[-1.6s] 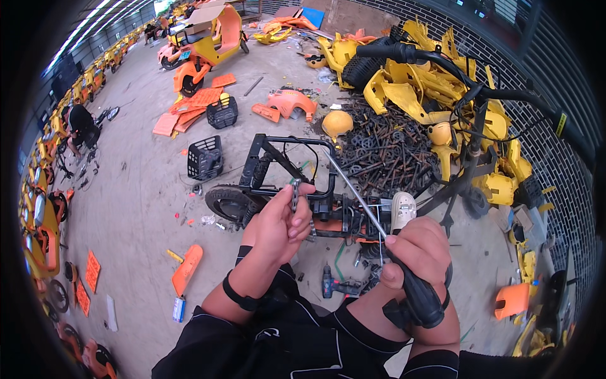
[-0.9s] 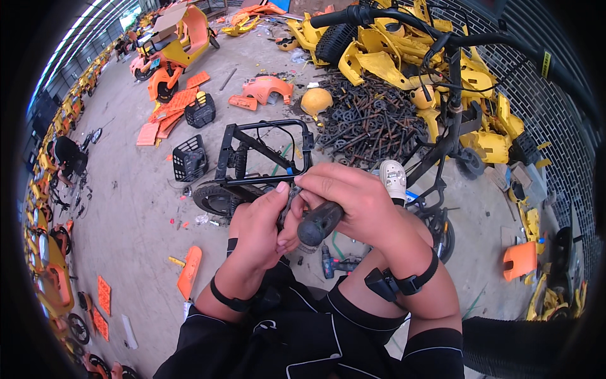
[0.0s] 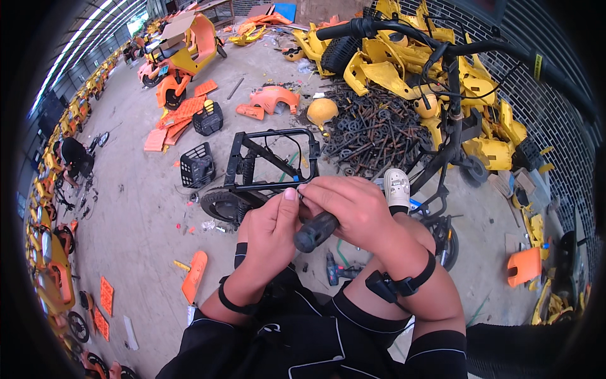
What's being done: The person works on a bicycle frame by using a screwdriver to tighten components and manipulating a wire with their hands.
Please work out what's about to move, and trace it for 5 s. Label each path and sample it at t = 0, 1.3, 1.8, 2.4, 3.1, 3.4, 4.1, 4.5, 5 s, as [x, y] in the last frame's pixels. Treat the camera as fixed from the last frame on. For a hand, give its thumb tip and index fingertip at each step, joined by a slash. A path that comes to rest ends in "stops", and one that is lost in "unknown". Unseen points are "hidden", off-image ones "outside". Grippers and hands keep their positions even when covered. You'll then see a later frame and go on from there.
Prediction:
long black-handled screwdriver: [319, 229] [334, 176] [335, 189] [334, 193] [332, 188] [321, 206] [338, 192] [335, 197] [327, 198]
metal bicycle chain: [299, 197] [303, 189] [298, 190] [297, 194] [296, 198] [297, 191] [297, 197] [299, 206] [298, 211]
left hand: [289, 191]/[308, 209] [297, 191]/[300, 194] [294, 198]/[291, 188] [295, 203]/[290, 193] [299, 207]/[292, 195] [301, 205]/[294, 188] [298, 209]/[294, 192] [292, 210]/[295, 201] [290, 209]/[293, 202]
right hand: [317, 208]/[307, 188] [311, 188]/[317, 182] [310, 193]/[308, 179] [310, 199]/[308, 183] [307, 198]/[308, 183] [308, 202]/[307, 179] [311, 198]/[304, 183] [312, 207]/[309, 199] [306, 211]/[307, 205]

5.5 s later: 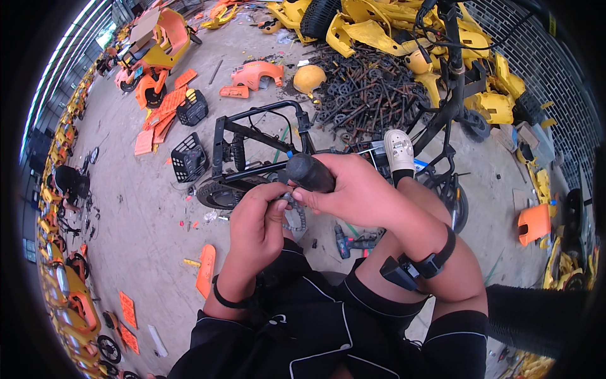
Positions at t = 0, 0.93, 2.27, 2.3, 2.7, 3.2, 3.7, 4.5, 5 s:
long black-handled screwdriver: [312, 174] [465, 174] [440, 181] [439, 181] [427, 188] [398, 168] [367, 166] [316, 209] [310, 208]
metal bicycle chain: [293, 207] [301, 193] [326, 199] [330, 199] [329, 206] [309, 197] [299, 194] [280, 215] [274, 213]
left hand: [282, 200]/[286, 191] [289, 200]/[289, 188] [324, 201]/[329, 194] [325, 202]/[330, 194] [325, 207]/[329, 196] [304, 196]/[308, 187] [296, 194]/[297, 185] [271, 211]/[271, 203] [270, 214]/[270, 205]
right hand: [298, 197]/[299, 185] [554, 169]/[541, 159] [525, 153]/[500, 153] [523, 151]/[497, 153] [494, 157]/[490, 152] [454, 120]/[449, 102] [413, 123]/[409, 114] [367, 177]/[345, 178] [351, 182]/[325, 169]

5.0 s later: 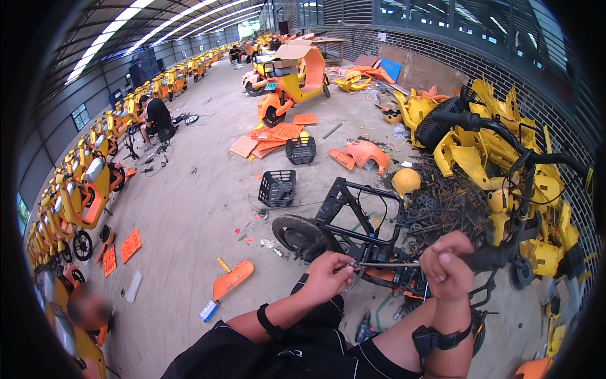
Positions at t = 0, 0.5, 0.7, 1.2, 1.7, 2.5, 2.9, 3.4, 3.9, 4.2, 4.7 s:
long black-handled screwdriver: [419, 264] [444, 267] [447, 262] [454, 258] [457, 260] [428, 250] [432, 245] [443, 255] [464, 257] [452, 257] [413, 252]
metal bicycle chain: [354, 269] [371, 289] [378, 289] [380, 278] [380, 275] [378, 276] [374, 275] [376, 279] [380, 279] [367, 255] [395, 269]
left hand: [351, 268]/[353, 262] [368, 289]/[374, 285] [374, 288]/[380, 283] [378, 282]/[383, 275] [377, 277]/[382, 272] [377, 274]/[379, 268] [369, 272]/[373, 266] [367, 274]/[375, 270] [370, 276]/[382, 273] [364, 245]/[371, 242] [389, 259]/[393, 254]
right hand: [445, 258]/[437, 246] [474, 243]/[465, 213] [472, 234]/[465, 219] [481, 228]/[475, 215] [480, 232]/[471, 220] [457, 216]/[455, 208] [448, 212]/[446, 207] [454, 230]/[452, 231] [459, 261]/[453, 262] [424, 279]/[417, 277] [413, 259]/[410, 240]

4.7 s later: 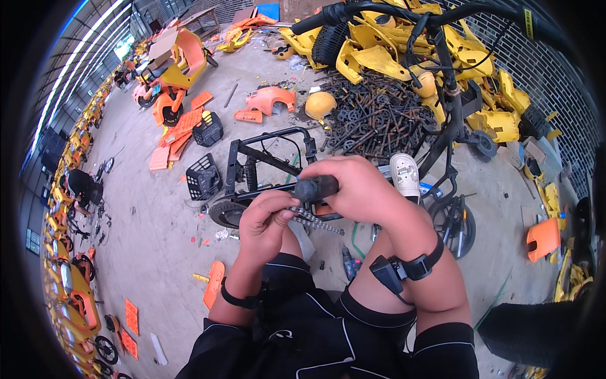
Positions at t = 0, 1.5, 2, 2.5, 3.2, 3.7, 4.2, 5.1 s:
long black-handled screwdriver: [318, 188] [307, 240] [300, 225] [294, 221] [289, 242] [296, 249] [295, 244] [306, 231]
metal bicycle chain: [307, 217] [278, 236] [272, 238] [277, 243] [275, 261] [280, 273] [280, 273] [280, 262]
left hand: [292, 209]/[295, 201] [280, 243]/[276, 231] [276, 241]/[272, 233] [275, 245]/[273, 234] [274, 261]/[268, 250] [284, 264]/[280, 252] [286, 257]/[284, 250] [277, 258]/[276, 248]
right hand: [322, 195]/[307, 176] [309, 241]/[280, 228] [289, 239]/[277, 227] [285, 240]/[286, 234] [283, 264]/[284, 255] [301, 266]/[302, 257] [298, 264]/[295, 255] [290, 255]/[283, 249]

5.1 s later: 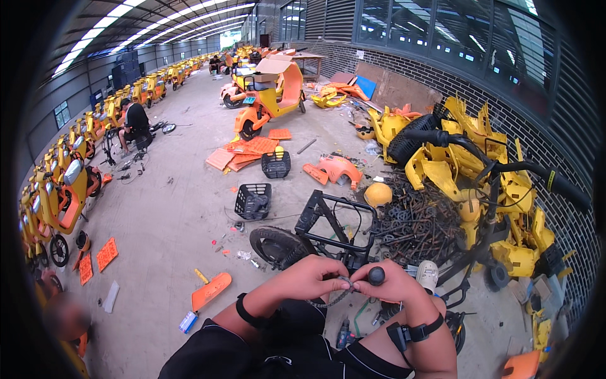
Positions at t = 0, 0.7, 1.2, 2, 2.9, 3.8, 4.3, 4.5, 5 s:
long black-handled screwdriver: [376, 276] [378, 264] [376, 274] [349, 291] [356, 295] [364, 298] [364, 294] [363, 294] [353, 296]
metal bicycle chain: [345, 290] [345, 276] [347, 290] hidden hidden hidden hidden hidden hidden
left hand: [347, 286]/[345, 280] [348, 279]/[351, 260] [347, 295]/[346, 285] [341, 306]/[340, 292] [342, 303]/[350, 290] [349, 305]/[351, 293] [345, 304]/[344, 295] [348, 299]/[348, 290] [339, 297]/[342, 291]
right hand: [356, 288]/[352, 282] [353, 277]/[348, 274] [355, 289]/[352, 291] [352, 302]/[347, 301] [358, 305]/[357, 300] [365, 305]/[363, 300] [363, 305]/[362, 298] [363, 303]/[363, 296] [357, 305]/[361, 299]

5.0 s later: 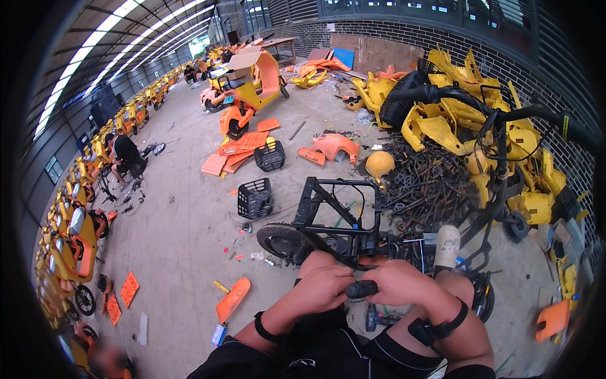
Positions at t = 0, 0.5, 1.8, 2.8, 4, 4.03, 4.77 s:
long black-handled screwdriver: [363, 289] [375, 286] [404, 236] [472, 213] [455, 182] stops
metal bicycle chain: hidden hidden [386, 243] [396, 216] [389, 212] stops
left hand: [348, 293]/[350, 287] [357, 290]/[363, 280] [378, 231]/[391, 247] [393, 216]/[399, 218] [388, 218]/[394, 213] stops
right hand: [369, 298]/[372, 290] [375, 294]/[375, 284] [395, 234]/[386, 226] [513, 174]/[502, 175] [479, 158]/[467, 160] stops

